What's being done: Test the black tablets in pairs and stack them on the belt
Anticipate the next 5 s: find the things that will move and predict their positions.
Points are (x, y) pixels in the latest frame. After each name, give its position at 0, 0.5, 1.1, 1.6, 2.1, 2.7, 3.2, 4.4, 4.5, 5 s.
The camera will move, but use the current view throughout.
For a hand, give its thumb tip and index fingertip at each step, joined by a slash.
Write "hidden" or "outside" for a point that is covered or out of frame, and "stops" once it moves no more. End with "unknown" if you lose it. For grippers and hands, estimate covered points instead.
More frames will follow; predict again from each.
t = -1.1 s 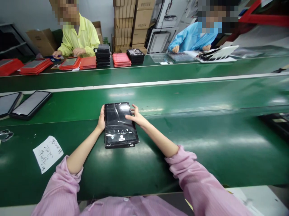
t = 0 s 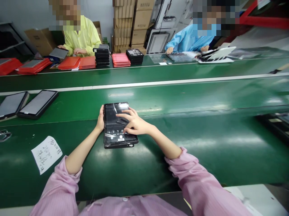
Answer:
black tablet: (120, 145) (121, 145) (121, 145) (120, 145) (119, 145) (119, 145) (117, 146) (111, 120) (115, 107) (115, 107)
black tablet: (119, 124) (120, 123) (120, 124) (119, 123) (119, 124) (118, 124) (117, 124) (111, 106) (115, 92) (115, 92)
left hand: (99, 112)/(104, 104) (99, 112)/(104, 104) (99, 112)/(104, 105) (99, 112)/(104, 105) (99, 111)/(104, 105) (99, 111)/(104, 104) (100, 112)/(104, 105) (94, 109)/(98, 106) (94, 109)/(98, 107) (91, 109)/(91, 107)
right hand: (124, 129)/(123, 133) (126, 127)/(125, 131) (120, 126)/(119, 127) (123, 130)/(123, 134) (125, 128)/(124, 133) (125, 131)/(124, 135) (123, 118)/(121, 120) (112, 124)/(113, 124) (109, 123)/(108, 115) (114, 118)/(112, 120)

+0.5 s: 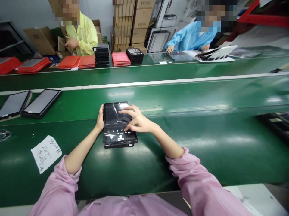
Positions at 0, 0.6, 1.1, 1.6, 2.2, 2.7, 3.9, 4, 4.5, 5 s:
black tablet: (120, 145) (120, 145) (119, 145) (119, 145) (119, 145) (118, 145) (115, 116) (134, 106) stops
black tablet: (119, 123) (119, 123) (119, 123) (118, 123) (118, 123) (118, 123) (113, 104) (133, 95) stops
black tablet: (42, 103) (42, 103) (42, 103) (42, 103) (42, 103) (42, 103) (42, 103) (42, 103) (42, 103) (70, 100)
left hand: (99, 111)/(104, 104) (99, 111)/(104, 104) (99, 111)/(104, 104) (99, 111)/(104, 104) (99, 111)/(103, 104) (99, 111)/(103, 104) (93, 109)/(97, 106) (94, 108)/(98, 106) (90, 109)/(90, 107) (68, 107)/(68, 106)
right hand: (125, 126)/(124, 131) (120, 125)/(119, 126) (123, 129)/(122, 133) (124, 128)/(123, 132) (124, 130)/(124, 134) (122, 118)/(120, 119) (111, 123)/(112, 124) (109, 122)/(108, 115) (114, 118)/(112, 119) (114, 117)/(112, 119)

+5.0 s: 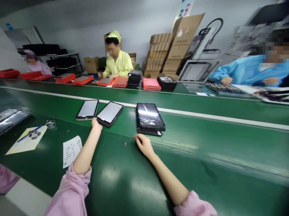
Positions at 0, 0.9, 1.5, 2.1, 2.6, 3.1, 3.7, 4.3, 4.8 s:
black tablet: (109, 113) (120, 113) (124, 120) (146, 158) (155, 180) (154, 181) (151, 178) stops
black tablet: (88, 109) (88, 109) (99, 114) (112, 128) (122, 157) (124, 162) (116, 159) (127, 166) (118, 169)
left hand: (98, 116)/(99, 115) (103, 118)/(108, 117) (93, 118)/(96, 118) (103, 123)/(104, 121) (108, 184)/(111, 174) (102, 177)/(101, 171) (102, 186)/(100, 158) (101, 122)/(111, 120) (109, 134)/(114, 130)
right hand: (137, 138)/(134, 139) (130, 121)/(127, 122) (130, 125)/(130, 126) (162, 175)/(153, 165) outside/(172, 206) (160, 188)/(152, 173) (188, 165)/(179, 153) (163, 190)/(152, 171) (194, 176)/(183, 159)

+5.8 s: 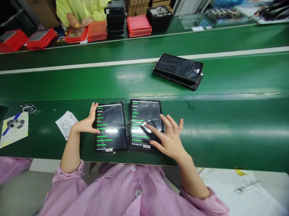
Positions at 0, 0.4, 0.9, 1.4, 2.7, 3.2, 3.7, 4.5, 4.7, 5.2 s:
black tablet: (111, 127) (111, 127) (111, 127) (110, 127) (110, 129) (111, 129) (111, 129) (109, 130) (109, 131) (109, 134)
left hand: (100, 133)/(98, 104) (103, 123)/(95, 100) (103, 123)/(96, 101) (108, 107)/(108, 103) (120, 102)/(119, 103) (119, 103)/(119, 103) (123, 97)/(123, 101) (116, 106)/(117, 101) (116, 105)/(117, 102) (122, 109)/(129, 101)
right hand: (149, 141)/(146, 126) (160, 133)/(160, 117) (143, 129)/(142, 117) (171, 100)/(162, 96) (167, 103)/(154, 101) (165, 104)/(153, 102) (162, 103)/(157, 95) (167, 100)/(161, 93) (163, 99)/(157, 98) (152, 96)/(159, 101)

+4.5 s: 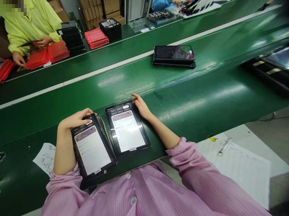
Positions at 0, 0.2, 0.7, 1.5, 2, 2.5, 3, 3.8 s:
left hand: (92, 121)/(93, 116) (92, 120)/(95, 116) (101, 121)/(106, 110) (96, 126)/(98, 107) (97, 138)/(101, 112) (100, 141)/(103, 112) (95, 134)/(103, 124) (95, 135)/(102, 123)
right hand: (135, 100)/(131, 95) (132, 100)/(130, 100) (124, 100)/(131, 102) (129, 117)/(131, 96) (132, 123)/(132, 103) (135, 115)/(138, 103) (135, 115)/(136, 111) (135, 115)/(136, 112)

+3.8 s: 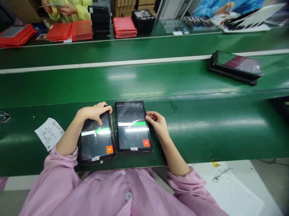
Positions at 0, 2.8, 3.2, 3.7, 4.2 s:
black tablet: (97, 136) (99, 127) (97, 127) (97, 123) (95, 124)
left hand: (100, 124)/(109, 114) (101, 114)/(101, 101) (89, 123)/(94, 98) (84, 132)/(96, 103) (83, 142)/(101, 115)

